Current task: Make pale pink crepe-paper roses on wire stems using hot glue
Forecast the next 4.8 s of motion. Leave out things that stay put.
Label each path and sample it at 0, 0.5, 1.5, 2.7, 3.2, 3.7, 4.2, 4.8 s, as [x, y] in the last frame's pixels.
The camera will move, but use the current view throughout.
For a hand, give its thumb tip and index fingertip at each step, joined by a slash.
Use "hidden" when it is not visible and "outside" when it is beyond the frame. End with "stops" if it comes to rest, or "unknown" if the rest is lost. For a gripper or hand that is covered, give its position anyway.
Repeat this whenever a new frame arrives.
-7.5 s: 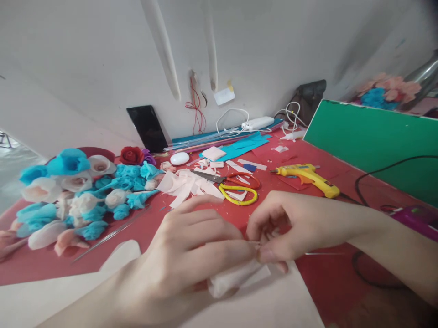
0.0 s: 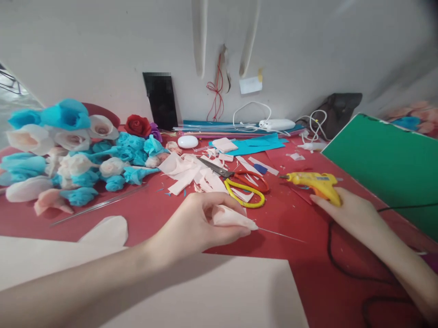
pale pink crepe-paper rose on wire stem: [231, 218] [235, 234] [242, 256] [242, 259] [240, 219] [242, 216] [241, 214] [244, 213]
yellow hot glue gun: [316, 183] [323, 190] stops
left hand: [248, 227]/[244, 220] [260, 240]/[256, 233] [272, 263]/[269, 257] [262, 281]/[284, 279] [268, 258]/[275, 224] [275, 262]/[286, 242] [263, 249]/[276, 233] [271, 244]/[294, 219]
right hand: [313, 196]/[323, 199] [353, 216]/[343, 209] [296, 260]/[312, 261] [272, 272]/[267, 268] [259, 251]/[257, 258] [262, 245]/[261, 256] [257, 249]/[263, 264] [256, 251]/[258, 265]

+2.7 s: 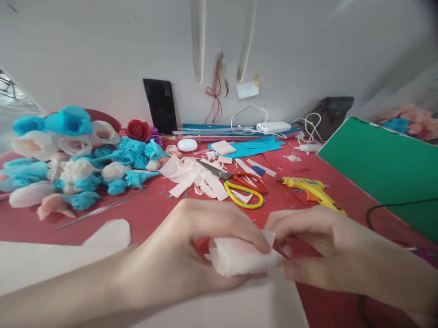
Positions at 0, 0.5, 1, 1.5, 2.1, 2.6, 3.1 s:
pale pink crepe-paper rose on wire stem: [243, 256] [240, 219] [242, 216] stops
left hand: [261, 275]/[281, 271] [267, 254]/[273, 222] [273, 257]/[283, 238] [262, 246]/[274, 231] [269, 240]/[289, 217] [263, 234]/[287, 208] [271, 243]/[284, 229]
right hand: [271, 268]/[266, 265] [259, 248]/[257, 255] [261, 242]/[260, 253] [257, 246]/[262, 260] [256, 249]/[257, 262] [256, 244]/[263, 265] [258, 248]/[263, 264]

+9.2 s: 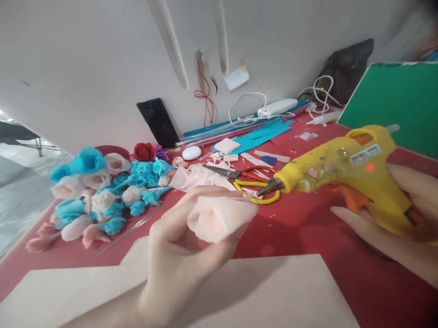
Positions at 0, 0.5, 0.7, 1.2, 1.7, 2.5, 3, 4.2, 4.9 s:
pale pink crepe-paper rose on wire stem: [220, 218] [232, 191] [235, 194] [241, 205] [248, 215] [242, 215] [232, 208] [256, 220] [259, 222]
yellow hot glue gun: hidden [344, 151] [337, 153] [312, 162] stops
left hand: [235, 216]/[244, 208] [246, 199]/[247, 204] [251, 204]/[254, 198] [265, 225]/[280, 203] [275, 244]/[290, 236] [265, 237]/[275, 233] [269, 230]/[270, 224] [281, 260]/[281, 232] [280, 265]/[283, 241]

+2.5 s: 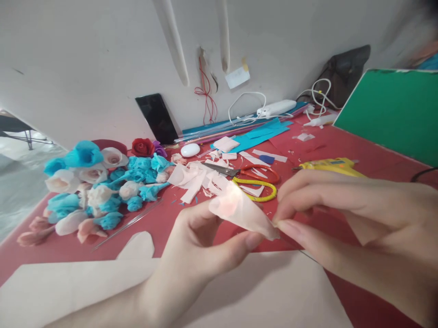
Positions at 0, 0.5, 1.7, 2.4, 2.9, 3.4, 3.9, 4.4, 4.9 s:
pale pink crepe-paper rose on wire stem: [241, 210] [232, 203] [254, 215] [256, 217] [253, 211] [252, 206] [244, 197] [242, 191] [236, 187]
left hand: [262, 231]/[272, 226] [266, 224]/[267, 218] [276, 252]/[277, 226] [276, 257]/[279, 235] [272, 234]/[274, 223] [266, 226]/[265, 218] [262, 215]/[258, 202] [254, 211]/[251, 201] [250, 207]/[246, 200]
right hand: [275, 210]/[273, 222] [303, 234]/[268, 224] [265, 228]/[277, 232] [256, 226]/[284, 232] [279, 174]/[292, 202] [286, 167]/[293, 180] [281, 176]/[266, 171] [264, 224]/[276, 246] [264, 205]/[278, 223]

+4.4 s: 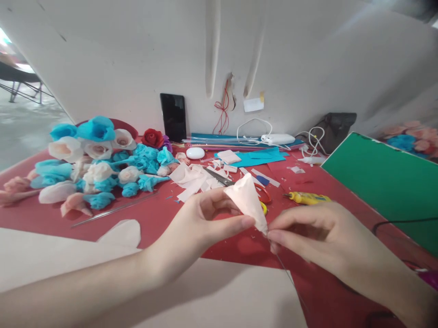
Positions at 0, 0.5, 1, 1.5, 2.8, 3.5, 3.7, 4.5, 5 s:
pale pink crepe-paper rose on wire stem: [248, 200] [245, 195] [246, 196] [240, 185] [230, 172] [229, 177] [230, 177] [294, 183] [329, 167]
left hand: [257, 218]/[254, 211] [255, 214]/[250, 208] [255, 214]/[252, 208] [250, 203]/[252, 197] [242, 190]/[244, 196] [254, 214]/[252, 236] [256, 217]/[247, 253] [260, 233]/[260, 253] [255, 228]/[255, 244]
right hand: [262, 232]/[267, 253] [263, 216]/[271, 235] [263, 229]/[271, 245] [275, 195]/[283, 206] [255, 227]/[255, 250] [242, 234]/[241, 259] [240, 235]/[240, 262] [262, 214]/[264, 218] [277, 189]/[262, 195]

